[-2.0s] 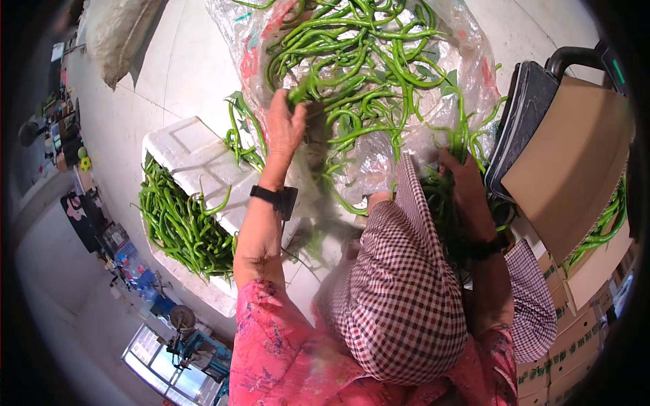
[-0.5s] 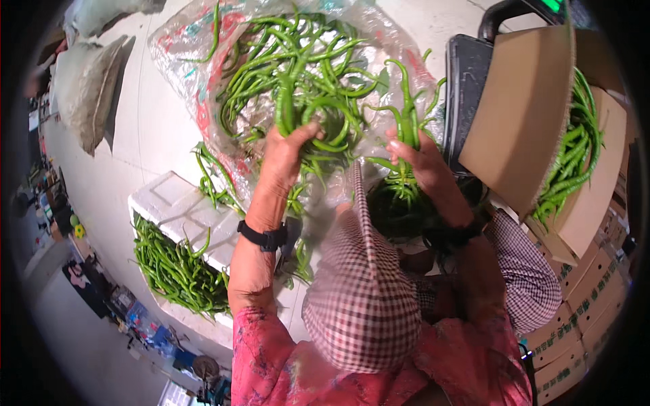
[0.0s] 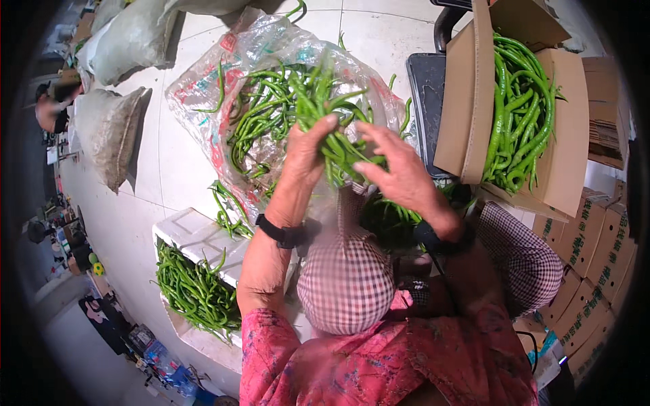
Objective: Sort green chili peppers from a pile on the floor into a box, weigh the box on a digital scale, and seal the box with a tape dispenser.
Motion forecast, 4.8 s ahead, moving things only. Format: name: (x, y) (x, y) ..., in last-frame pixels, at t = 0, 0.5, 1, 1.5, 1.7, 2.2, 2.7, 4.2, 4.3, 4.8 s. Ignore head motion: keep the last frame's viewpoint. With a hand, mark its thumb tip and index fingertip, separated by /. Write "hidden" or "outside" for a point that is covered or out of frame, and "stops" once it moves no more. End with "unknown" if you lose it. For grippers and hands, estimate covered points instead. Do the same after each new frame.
bunch of green chili peppers: (323, 127) (278, 119) (155, 150) (317, 283) (365, 261) (384, 236) (359, 228) (381, 199) (388, 200) (391, 217)
few curved green chili peppers: hidden hidden hidden hidden hidden hidden (426, 210) (603, 129) (546, 130) hidden
left hand: (334, 117)/(329, 107) (298, 126)/(288, 120) (121, 153)/(145, 124) (294, 292)/(324, 212) (359, 268)/(376, 210) (395, 237)/(400, 196) (396, 235)/(390, 215) (398, 206)/(389, 185) (409, 205)/(398, 185) (403, 202)/(405, 187)
right hand: (363, 165)/(361, 125) (392, 176)/(389, 169) (390, 179)/(387, 170) (481, 208)/(465, 191) (532, 234)/(529, 213) (451, 209)/(447, 190) (442, 182)/(413, 191) (609, 115)/(598, 111) (564, 119)/(545, 112) (566, 145)/(556, 133)

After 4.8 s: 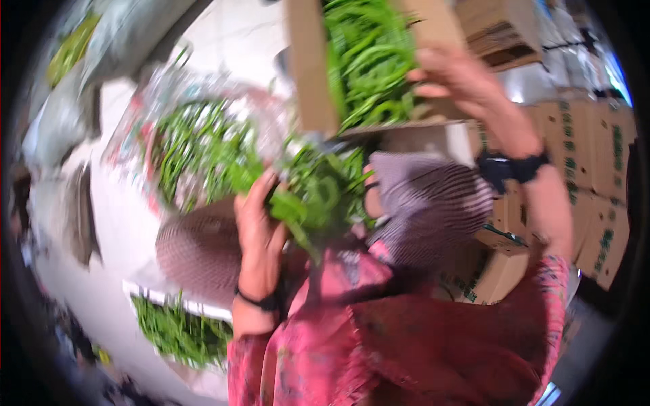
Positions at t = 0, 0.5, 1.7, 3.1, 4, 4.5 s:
bunch of green chili peppers: (266, 191) (239, 164) (229, 164) (264, 185) (234, 182) (279, 192)
pair of long green chili peppers: hidden hidden hidden (315, 160) (358, 146) (364, 139)
left hand: (268, 173)/(271, 162) (232, 138)/(239, 134) (242, 149)/(238, 140) (270, 173)/(277, 156) (245, 170)/(245, 155) (302, 203)/(304, 188)
right hand: (420, 51)/(413, 50) (303, 283)/(283, 254) (297, 250)/(288, 236) (313, 180)/(305, 178) (364, 162)/(352, 167) (373, 130)/(347, 148)

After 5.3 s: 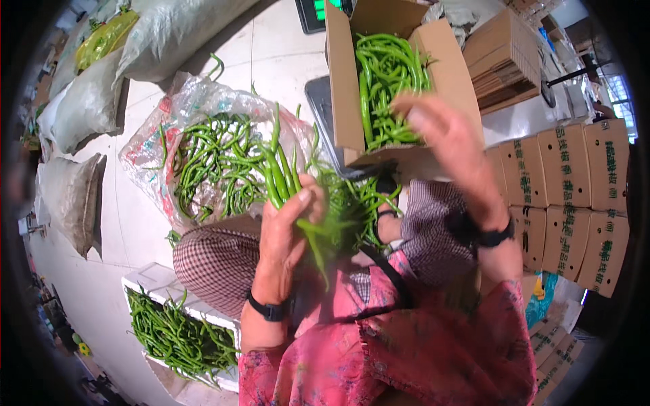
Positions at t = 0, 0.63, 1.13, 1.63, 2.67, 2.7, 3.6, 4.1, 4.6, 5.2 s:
bunch of green chili peppers: (292, 198) (285, 197) (305, 182) (307, 182) (126, 185) (108, 195) hidden hidden hidden hidden
left hand: (307, 192)/(310, 181) (303, 191)/(301, 183) (322, 181)/(319, 176) (323, 177)/(321, 172) (137, 181)/(143, 153) (110, 181)/(114, 148) (225, 200)/(223, 188) (243, 323)/(240, 316) (324, 233)/(317, 223) (321, 226)/(327, 193)
right hand: (408, 117)/(399, 103) (392, 168)/(395, 140) (410, 192)/(404, 179) (397, 198)/(398, 169) (366, 232)/(361, 218) (366, 232)/(361, 218) (362, 229)/(371, 222) (314, 201)/(310, 178) (340, 192)/(347, 192) (358, 235)/(380, 227)

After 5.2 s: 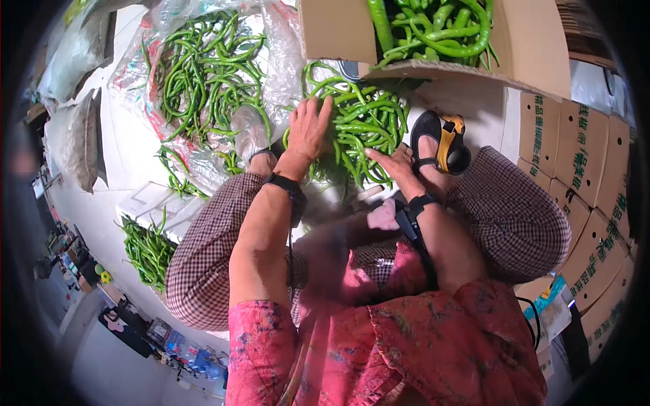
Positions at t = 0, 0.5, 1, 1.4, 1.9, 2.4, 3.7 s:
heap of green chili peppers: (357, 130) (360, 133) (383, 138) (409, 167) (427, 381) (139, 389) (161, 345)
left hand: (321, 137)/(330, 96) (344, 156)/(347, 102) (364, 167)/(364, 122) (369, 203)/(385, 146) (337, 361)/(347, 383) (148, 385)/(112, 369) (196, 301)/(193, 299)
right hand: (367, 153)/(399, 148) (373, 148)/(368, 150) (374, 162)/(364, 152) (385, 194)/(377, 179) (382, 339)/(372, 301) (148, 388)/(142, 380) (153, 325)/(144, 299)

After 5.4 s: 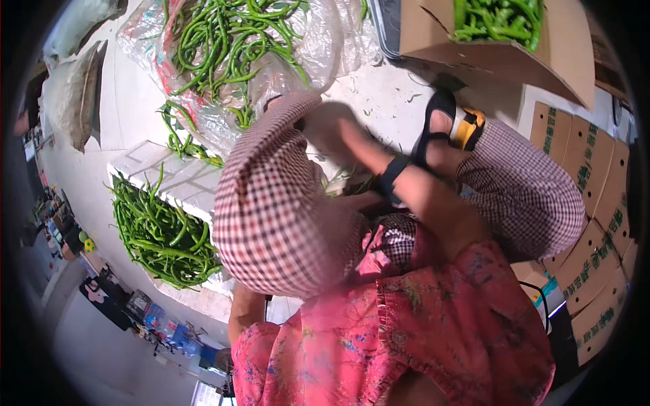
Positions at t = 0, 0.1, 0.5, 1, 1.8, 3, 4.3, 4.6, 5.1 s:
open cardboard box of chili peppers: (498, 28) (498, 28) (498, 28) (498, 28) (511, 54) (496, 50) (487, 58) (493, 60) (504, 58)
chili scraps and stems: (350, 183) (350, 183) (415, 170) hidden hidden hidden hidden hidden hidden
left hand: (361, 63)/(363, 49) (366, 123)/(370, 106) (406, 175)/(421, 169) (374, 178)/(384, 163) (470, 59)/(466, 50) outside outside outside outside
right hand: (342, 133)/(338, 127) (411, 142)/(413, 136) (430, 171)/(431, 167) (412, 130)/(413, 126) (599, 93)/(591, 86) (594, 93)/(584, 91) (588, 87)/(582, 85) (561, 38)/(570, 41) (555, 18)/(555, 23)

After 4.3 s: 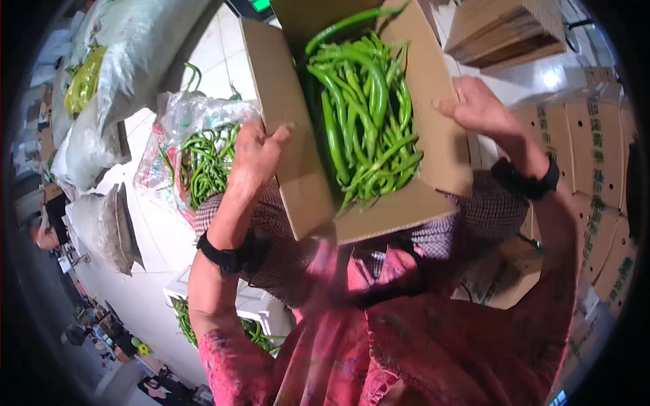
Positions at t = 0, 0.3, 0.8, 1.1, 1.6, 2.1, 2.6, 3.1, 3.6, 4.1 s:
open cardboard box of chili peppers: (361, 117) (362, 115) (354, 110) (351, 111) (354, 105) (353, 110) (355, 111) (352, 111) (352, 115) (354, 117)
long green chili pepper: hidden hidden hidden hidden (360, 85) (374, 87) (380, 72) (373, 96) (345, 69) (345, 69)
curled green chili pepper: hidden hidden hidden hidden hidden hidden (390, 150) (390, 150) (390, 150) (401, 163)
left hand: (287, 125)/(289, 122) (297, 126)/(287, 106) (280, 128)/(266, 98) (280, 132)/(266, 102) (285, 131)/(271, 101) (283, 123)/(266, 92) (288, 123)/(273, 94) (291, 126)/(286, 102) (297, 132)/(293, 111) (299, 129)/(292, 107)
right hand: (441, 96)/(437, 92) (381, 86)/(396, 66) (373, 48)/(379, 48) (358, 31)/(354, 25) (400, 40)/(409, 38) (379, 113)/(395, 112) (394, 53)/(389, 56) (403, 26)/(372, 33) (420, 121)/(410, 101) (414, 143)/(416, 135)

